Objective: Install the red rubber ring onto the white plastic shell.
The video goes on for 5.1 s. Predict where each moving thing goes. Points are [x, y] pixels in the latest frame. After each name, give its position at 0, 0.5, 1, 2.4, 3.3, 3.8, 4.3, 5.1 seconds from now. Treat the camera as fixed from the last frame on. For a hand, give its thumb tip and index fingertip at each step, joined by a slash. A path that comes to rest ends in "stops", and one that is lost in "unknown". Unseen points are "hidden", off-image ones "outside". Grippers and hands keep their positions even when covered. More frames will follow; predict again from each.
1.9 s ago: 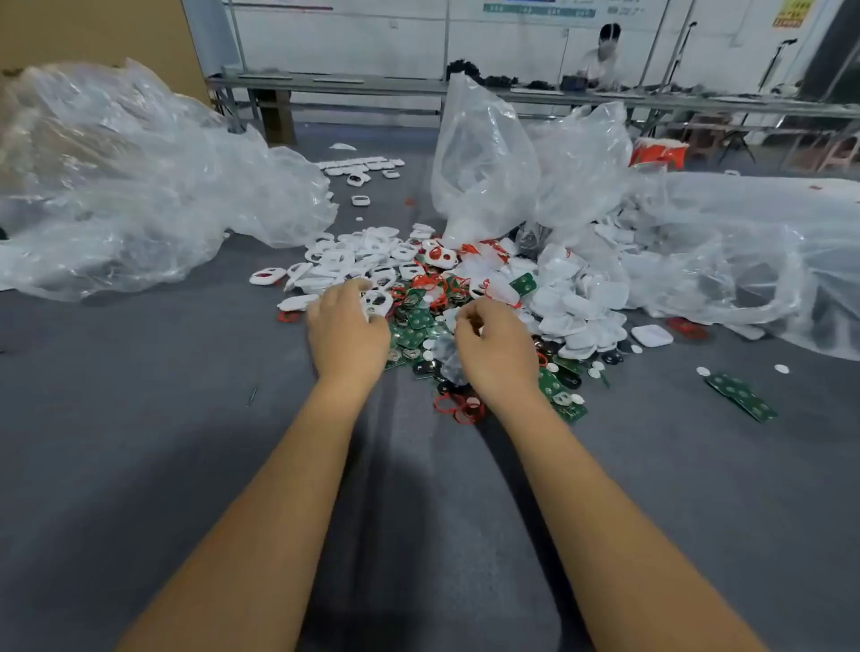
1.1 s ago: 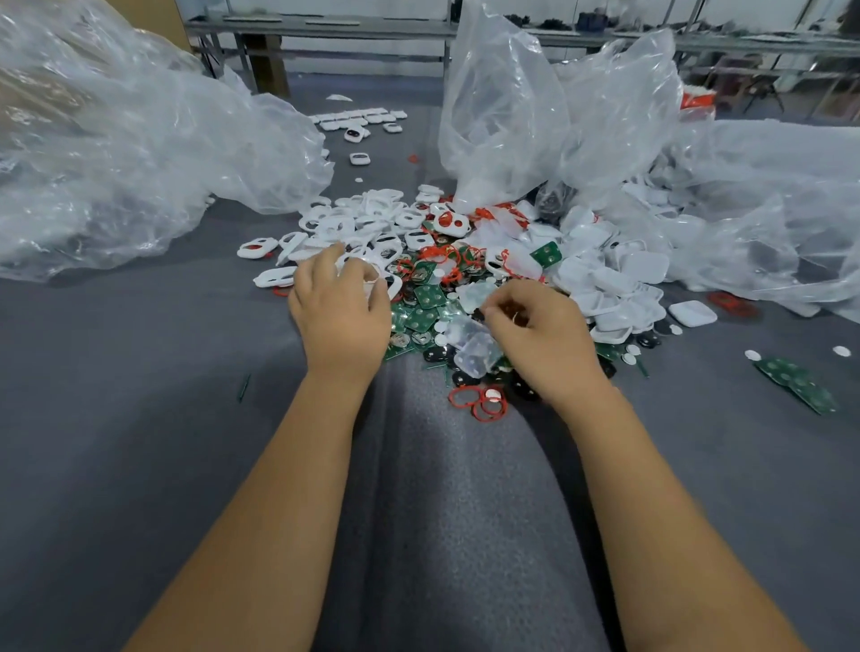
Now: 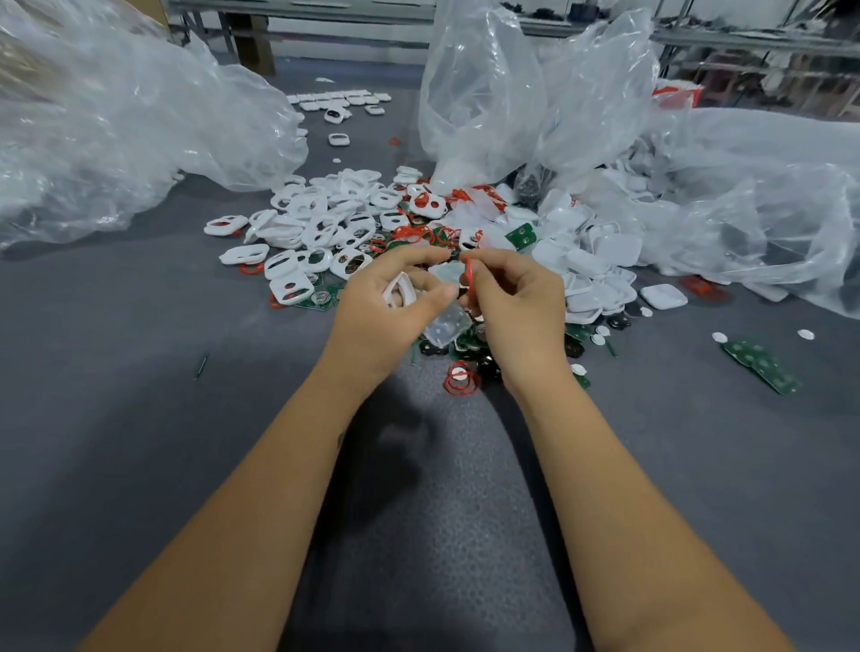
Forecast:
red rubber ring: [469, 273] [456, 275] [441, 275] [477, 359] [456, 291] [451, 279] [443, 274] [441, 282]
left hand: [449, 287]/[449, 257] [451, 284]/[455, 266] [431, 278]/[434, 272] [427, 296]/[442, 295] [450, 296]/[458, 292] [448, 292]/[452, 270] [437, 290]/[436, 272] [430, 288]/[431, 277]
right hand: [472, 266]/[460, 258] [465, 268]/[458, 261] [431, 296]/[432, 262] [482, 349]/[470, 354] [465, 294]/[456, 290] [461, 284]/[455, 268] [441, 303]/[448, 256] [431, 307]/[439, 271]

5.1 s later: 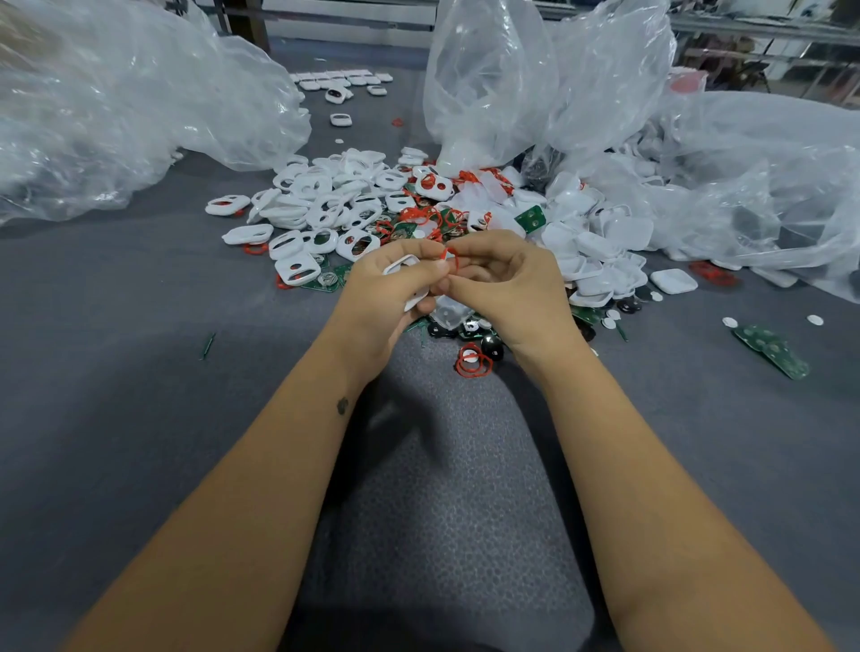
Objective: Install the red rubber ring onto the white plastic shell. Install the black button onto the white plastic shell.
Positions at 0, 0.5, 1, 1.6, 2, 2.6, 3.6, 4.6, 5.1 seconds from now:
white plastic shell: [407, 278] [418, 255] [438, 267] [439, 270] [441, 265] [442, 275] [451, 271] [464, 252] [457, 258]
red rubber ring: [451, 261] [451, 252] [445, 267] [442, 271] [440, 272] [438, 274] [447, 267] [453, 264] [444, 267]
left hand: [440, 267]/[442, 255] [402, 249]/[421, 235] [431, 265]/[451, 260] [431, 259]/[454, 264] [440, 262]/[459, 262] [437, 267]/[457, 264] [449, 296]/[461, 267] [454, 277]/[461, 253] [454, 270]/[453, 238]
right hand: [441, 287]/[450, 251] [446, 272]/[453, 237] [446, 278]/[444, 245] [450, 288]/[447, 265] [441, 281]/[444, 246] [448, 280]/[454, 240] [454, 280]/[452, 253] [480, 251]/[480, 241] [464, 264]/[463, 241]

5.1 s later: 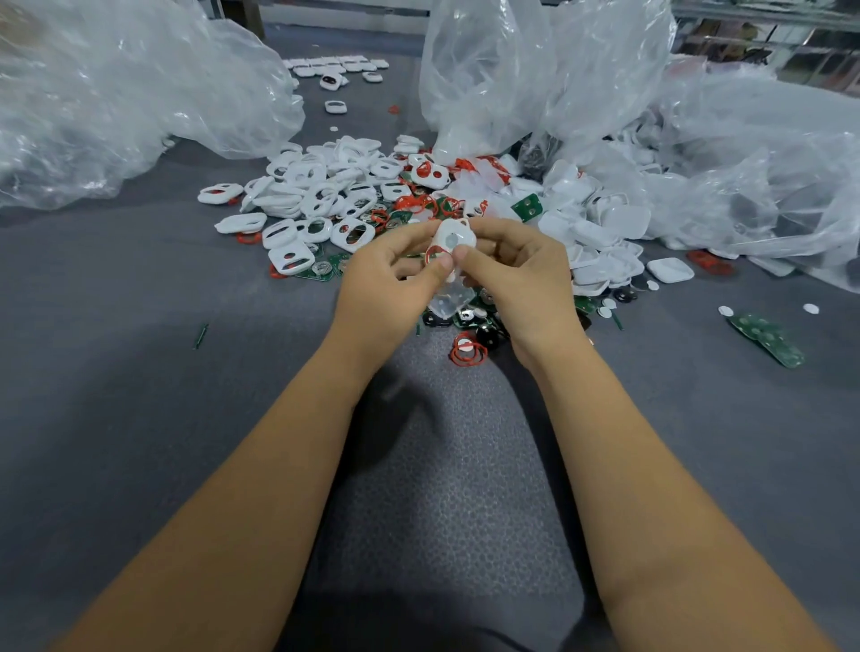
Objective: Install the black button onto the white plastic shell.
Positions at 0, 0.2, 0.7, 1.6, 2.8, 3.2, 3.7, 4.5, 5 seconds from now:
white plastic shell: [451, 246] [443, 242] [378, 232] [396, 245] [443, 251] [443, 243] [431, 254] [433, 254] [441, 266]
red rubber ring: [438, 255] [435, 256] [385, 247] [408, 254] hidden hidden hidden hidden hidden
left hand: [448, 259]/[448, 227] [455, 269]/[449, 222] [385, 249]/[388, 214] [409, 247]/[409, 236] [436, 252]/[457, 251] [438, 259]/[455, 236] [446, 258]/[455, 251] [430, 246]/[442, 241] [432, 252]/[451, 255]
right hand: [458, 253]/[458, 229] [453, 251]/[447, 227] [441, 316]/[427, 306] [424, 306]/[437, 300] [465, 247]/[462, 243] [460, 240]/[465, 233] [451, 251]/[446, 242] [452, 265]/[444, 251] [453, 261]/[445, 272]

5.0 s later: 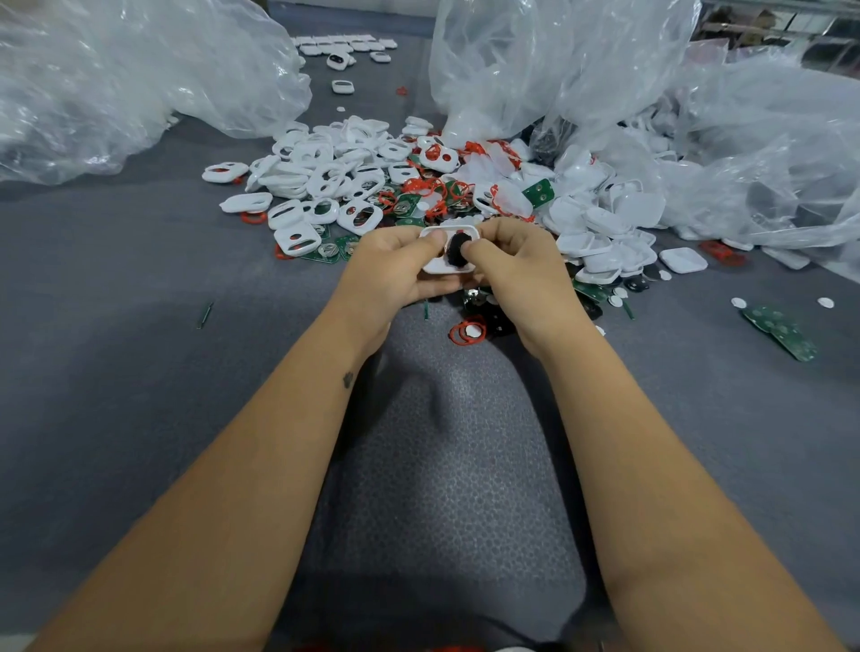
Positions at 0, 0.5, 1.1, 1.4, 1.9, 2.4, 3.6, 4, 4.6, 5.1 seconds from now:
white plastic shell: [450, 250] [450, 243] [447, 215] [463, 204] [457, 209] [464, 229] [464, 223] [460, 222] [450, 229] [474, 214]
red rubber ring: hidden hidden hidden [462, 218] [458, 223] [461, 241] [463, 239] [462, 236] [451, 243] [471, 228]
black oval button: [458, 250] [459, 242] [461, 226] [462, 218] [458, 223] [461, 241] [469, 236] [462, 234] [451, 244] [471, 228]
left hand: [441, 236]/[461, 239] [452, 251]/[463, 232] [399, 203]/[445, 234] [429, 213]/[451, 215] [436, 221]/[450, 224] [445, 241]/[457, 231] [445, 240]/[455, 228] [444, 240]/[447, 229] [450, 249]/[455, 241] [436, 231]/[444, 216]
right hand: [463, 245]/[455, 256] [465, 238]/[470, 231] [462, 239]/[456, 228] [477, 223]/[467, 219] [474, 223]/[464, 218] [460, 244]/[457, 228] [477, 239]/[485, 220] [486, 227]/[472, 217] [460, 238]/[465, 227] [482, 226]/[490, 213]

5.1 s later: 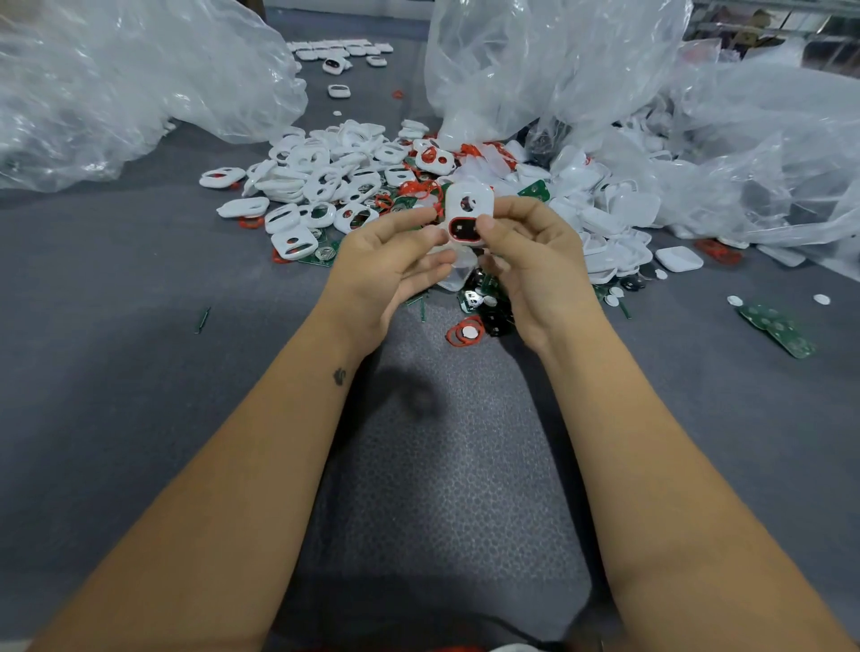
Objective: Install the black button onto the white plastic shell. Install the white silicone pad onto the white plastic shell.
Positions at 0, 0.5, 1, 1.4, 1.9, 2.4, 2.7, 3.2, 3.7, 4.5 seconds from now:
white plastic shell: [469, 215] [410, 228] [347, 212] [359, 218] [387, 227] [431, 240] [439, 242] [438, 247] [447, 253] [444, 256]
black oval button: [466, 229] [421, 235] [357, 218] [370, 226] [390, 237] [434, 251] [441, 254] [438, 258] [447, 265] hidden
small white round button: hidden hidden hidden hidden hidden [465, 226] [473, 223] [460, 230] [451, 244] hidden
left hand: [431, 233]/[439, 217] [419, 240]/[433, 228] [356, 222]/[367, 211] [360, 228]/[373, 223] [388, 238]/[401, 239] [430, 253]/[449, 243] [439, 254]/[457, 247] [442, 260]/[464, 240] [448, 268]/[472, 248] [449, 272]/[474, 246]
right hand: [477, 227]/[485, 213] [451, 266]/[431, 217] [426, 285]/[413, 248] [450, 273]/[438, 255] [447, 276]/[437, 279] [469, 233]/[465, 215] [472, 228]/[468, 214] [467, 235]/[459, 225] [454, 240]/[446, 236] [446, 241]/[440, 237]

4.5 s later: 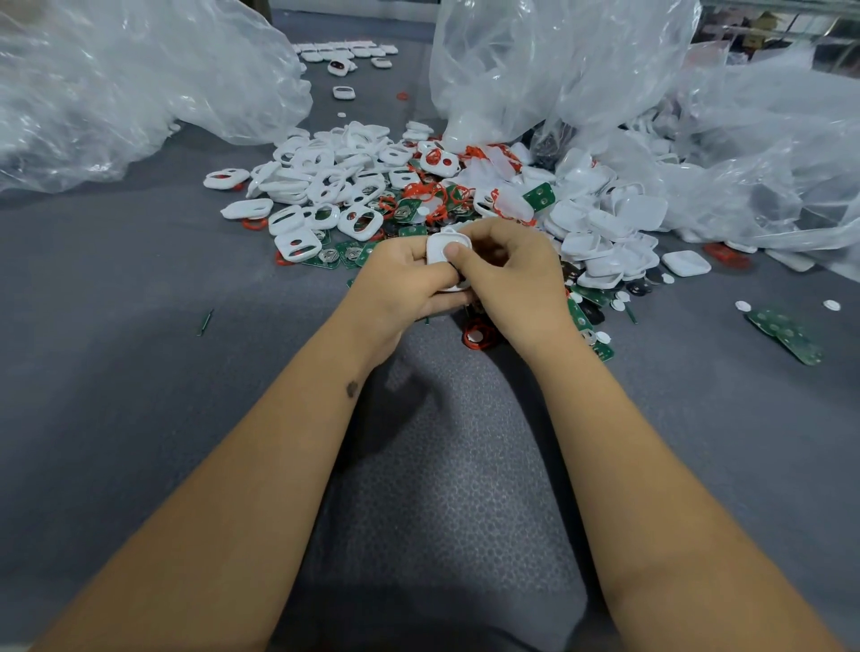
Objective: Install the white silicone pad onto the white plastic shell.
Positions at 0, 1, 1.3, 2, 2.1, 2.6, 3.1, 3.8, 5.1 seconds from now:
white plastic shell: [449, 259] [388, 233] [413, 244] [424, 251] [423, 250] [419, 248] [414, 235] [414, 238] [450, 261]
black oval button: hidden [393, 244] [415, 254] [424, 262] [423, 261] [419, 259] hidden hidden hidden
small white round button: hidden [382, 222] hidden hidden hidden hidden [414, 226] [411, 226] hidden
translucent white silicone pad: hidden [466, 241] [475, 223] [465, 246] [468, 248] [456, 254] [454, 238] [492, 230] [452, 260]
left hand: [454, 275]/[480, 249] [391, 231]/[403, 228] [417, 232]/[427, 237] [429, 232]/[438, 236] [429, 232]/[438, 236] [421, 229]/[436, 230] [436, 247]/[439, 226] [441, 243]/[438, 235] [426, 229]/[464, 243]
right hand: [452, 244]/[446, 240] [489, 238]/[477, 243] [497, 217]/[487, 216] [487, 249]/[468, 243] [477, 241]/[474, 245] [459, 253]/[474, 196] [476, 227]/[470, 204] [484, 241]/[482, 220] [440, 253]/[452, 247]

